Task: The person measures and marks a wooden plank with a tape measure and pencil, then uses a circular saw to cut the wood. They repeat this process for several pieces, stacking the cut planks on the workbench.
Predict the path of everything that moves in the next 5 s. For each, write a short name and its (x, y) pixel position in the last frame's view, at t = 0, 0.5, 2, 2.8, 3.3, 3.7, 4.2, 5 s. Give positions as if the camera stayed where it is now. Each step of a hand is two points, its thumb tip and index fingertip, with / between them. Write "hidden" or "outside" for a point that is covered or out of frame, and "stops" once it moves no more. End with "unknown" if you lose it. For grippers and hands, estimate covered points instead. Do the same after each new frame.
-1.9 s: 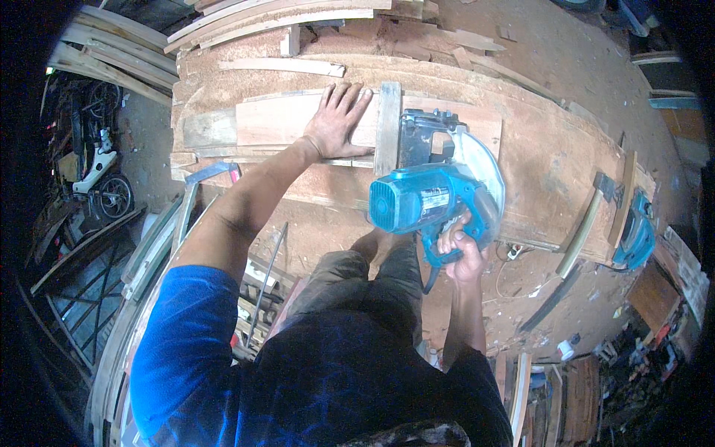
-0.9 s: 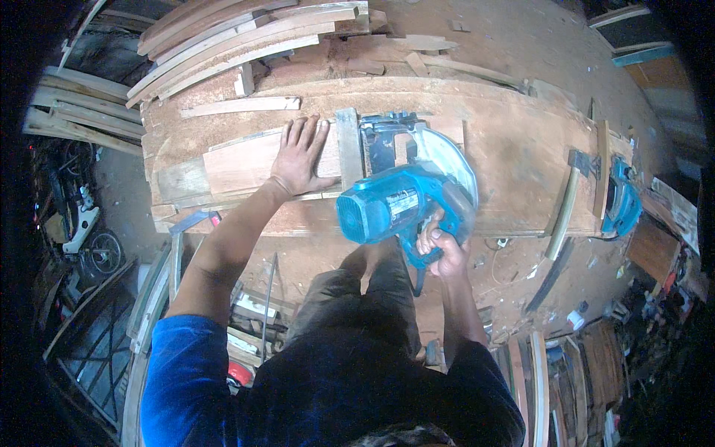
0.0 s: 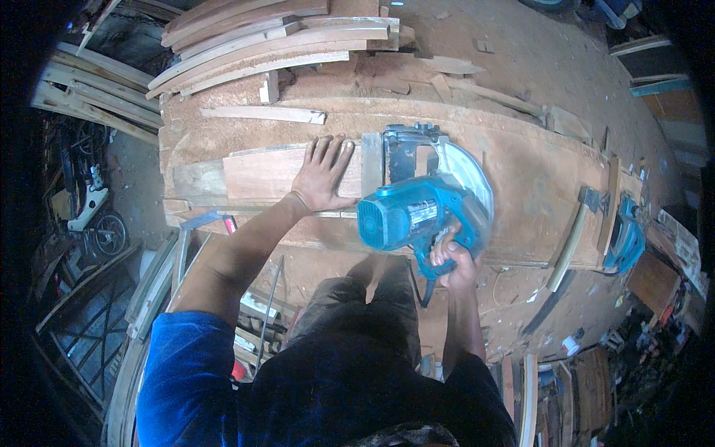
teal circular saw: (430, 201) (433, 192) (549, 197) stops
smooth reddish plank: (307, 174) (307, 175) (319, 159) (319, 159) (319, 159) (319, 159) (306, 167) (233, 180)
small rectangular wood offcut: (465, 165) (465, 165) (465, 165) (468, 189) (402, 173) (264, 123) (199, 131) (199, 131)
left hand: (356, 200)/(349, 144) (356, 199)/(348, 145) (308, 321)/(312, 325) unknown
right hand: (451, 244)/(452, 228) (455, 232)/(453, 210) (525, 220)/(543, 202) (464, 194)/(477, 162) (417, 180)/(411, 171) (239, 133)/(253, 128) (371, 168)/(368, 172) (470, 212)/(492, 206)

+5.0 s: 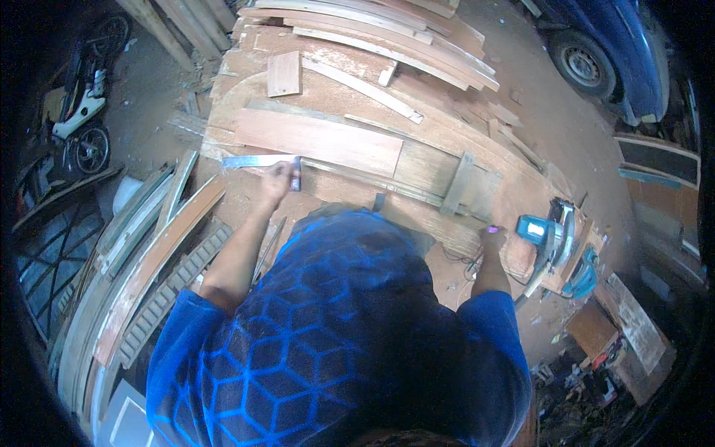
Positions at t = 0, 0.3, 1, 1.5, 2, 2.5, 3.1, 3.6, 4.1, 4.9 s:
pink and teal tape measure: (493, 231) (477, 206) (430, 187) (421, 176) (421, 176) (398, 159) (347, 102) stops
pale plank with dark streaks: hidden hidden hidden hidden hidden hidden (350, 12) (348, 19) (329, 9) (351, 118)
left hand: (292, 160)/(297, 164) (377, 168)/(378, 178) (237, 120)/(241, 121) (240, 126)/(241, 124) (241, 125)/(241, 123) (261, 120)/(257, 116) (281, 151)/(257, 151) (276, 152)/(251, 152) (273, 145)/(249, 142) (271, 100)/(288, 91)
right hand: (488, 228)/(503, 229) (485, 201)/(478, 197) (420, 190)/(422, 182) (413, 179)/(417, 168) (411, 176)/(418, 163) (393, 165)/(401, 142) (386, 75)/(395, 58) (422, 50)/(439, 41) (400, 44)/(407, 36) (468, 164)/(464, 154)

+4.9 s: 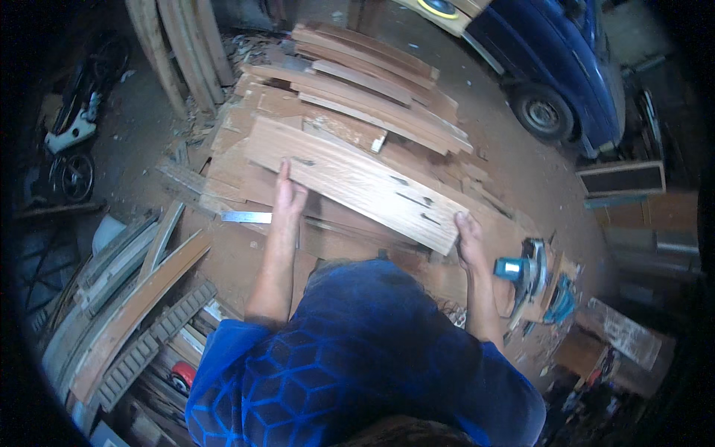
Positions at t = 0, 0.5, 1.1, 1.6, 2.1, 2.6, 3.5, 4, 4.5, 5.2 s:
pink and teal tape measure: (347, 167) (347, 167) (347, 167) (347, 167) (347, 167) (347, 170) (381, 209) (423, 226) (416, 227) (388, 160)
pale plank with dark streaks: (357, 182) (316, 211) (315, 212) (332, 201) (250, 161) (280, 203) (323, 196) stops
left hand: (285, 159)/(299, 152) (248, 157)/(247, 142) (256, 167)/(257, 145) (251, 185)/(270, 173) (207, 125)/(225, 117) (342, 196)/(330, 190) (272, 174)/(275, 178) (239, 165)/(238, 166) (237, 165)/(237, 166) (303, 218)/(317, 173)
right hand: (456, 219)/(451, 211) (442, 267)/(435, 259) (432, 259)/(433, 251) (416, 242)/(420, 226) (367, 226)/(370, 223) (344, 170)/(353, 165) (370, 214)/(381, 207) (412, 231)/(421, 224) (406, 233)/(416, 223) (376, 164)/(393, 159)

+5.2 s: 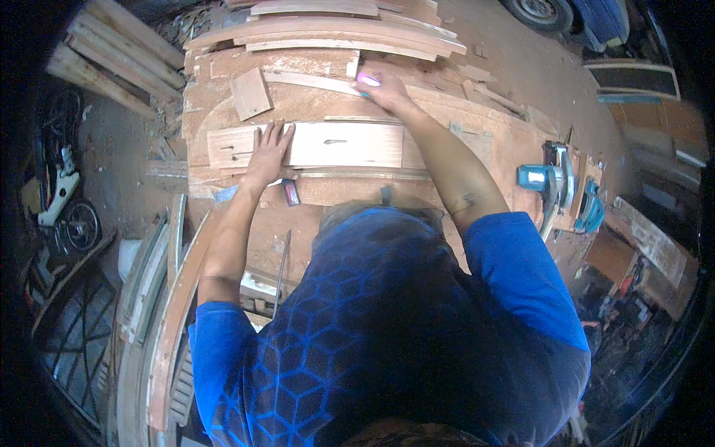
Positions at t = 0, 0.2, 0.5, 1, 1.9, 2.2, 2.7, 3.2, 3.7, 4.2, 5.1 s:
smooth reddish plank: hidden hidden hidden (307, 153) (243, 88) stops
pink and teal tape measure: (368, 82) (355, 83) (346, 86) stops
pale plank with dark streaks: (306, 145) (306, 145) (320, 151) (441, 135) (341, 165) (336, 146) (339, 160) (395, 152) (394, 147) (400, 152) (390, 150)
left hand: (292, 174)/(291, 123) (280, 165)/(288, 123) (295, 169)/(302, 129) (279, 171)/(288, 128) (288, 102)/(285, 90) (449, 415)/(452, 397) (264, 158)/(249, 153) (310, 143)/(289, 137) (334, 166)/(303, 138) (333, 171)/(300, 144) (305, 148)/(281, 141)
right hand: (353, 92)/(373, 79) (343, 126)/(350, 89) (362, 177)/(354, 128) (459, 200)/(485, 167) (381, 197)/(374, 157) (375, 167)/(366, 133) (450, 176)/(467, 169) (476, 162)/(478, 156) (470, 162)/(472, 152) (476, 168)/(478, 156) (469, 165)/(470, 154)

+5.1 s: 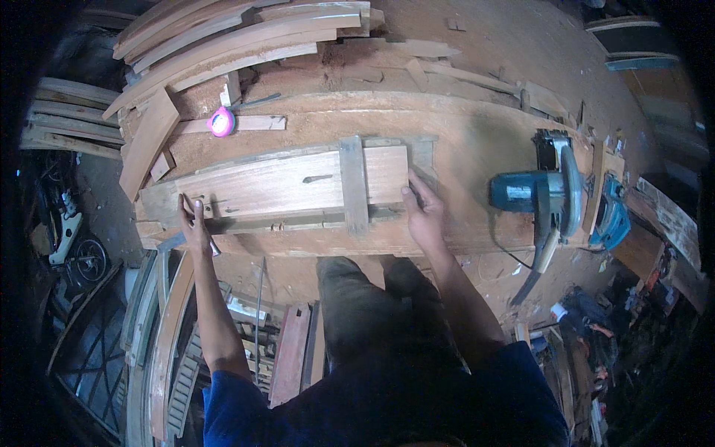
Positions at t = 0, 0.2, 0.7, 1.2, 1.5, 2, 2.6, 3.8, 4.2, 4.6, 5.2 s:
pale plank with dark streaks: (295, 183) (298, 182) (281, 178) stops
left hand: (198, 202)/(182, 194) (200, 194)/(186, 188) (212, 271)/(216, 246) unknown
right hand: (405, 189)/(408, 170) (409, 187)/(412, 171) (413, 168)/(419, 150) (420, 152)/(425, 141) (421, 169)/(421, 167) (428, 242)/(429, 239) (466, 254)/(471, 251) unknown

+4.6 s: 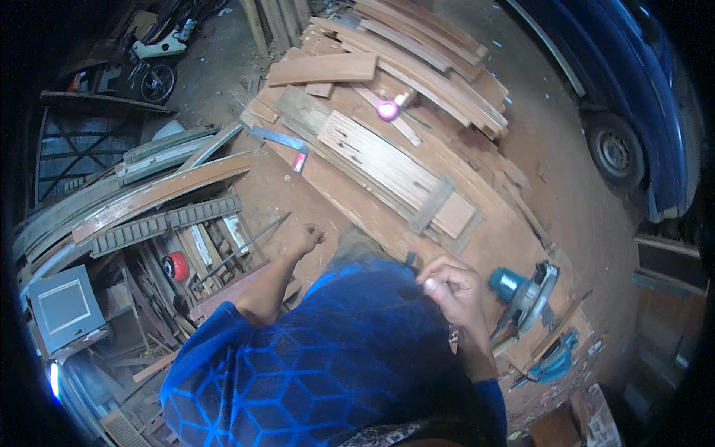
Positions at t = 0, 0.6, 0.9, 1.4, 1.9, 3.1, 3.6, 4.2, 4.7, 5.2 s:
smooth reddish plank: (322, 68) (324, 74) (333, 66) (346, 73) stops
left hand: (327, 227)/(322, 234) (348, 71)/(352, 82) (363, 77)/(356, 86) (346, 180)/(352, 192) (322, 313)/(322, 311) (298, 342)/(307, 341) (219, 295)/(227, 290) (300, 245)/(299, 241) (392, 196)/(411, 162) (383, 197)/(398, 167)
right hand: (431, 284)/(428, 287) (446, 338)/(441, 343) (453, 296)/(452, 301) (468, 254)/(470, 256) (442, 264)/(446, 261) (447, 316)/(434, 305) (405, 276)/(410, 272) (467, 222)/(476, 226) (462, 228)/(463, 231) (448, 233)/(450, 231)

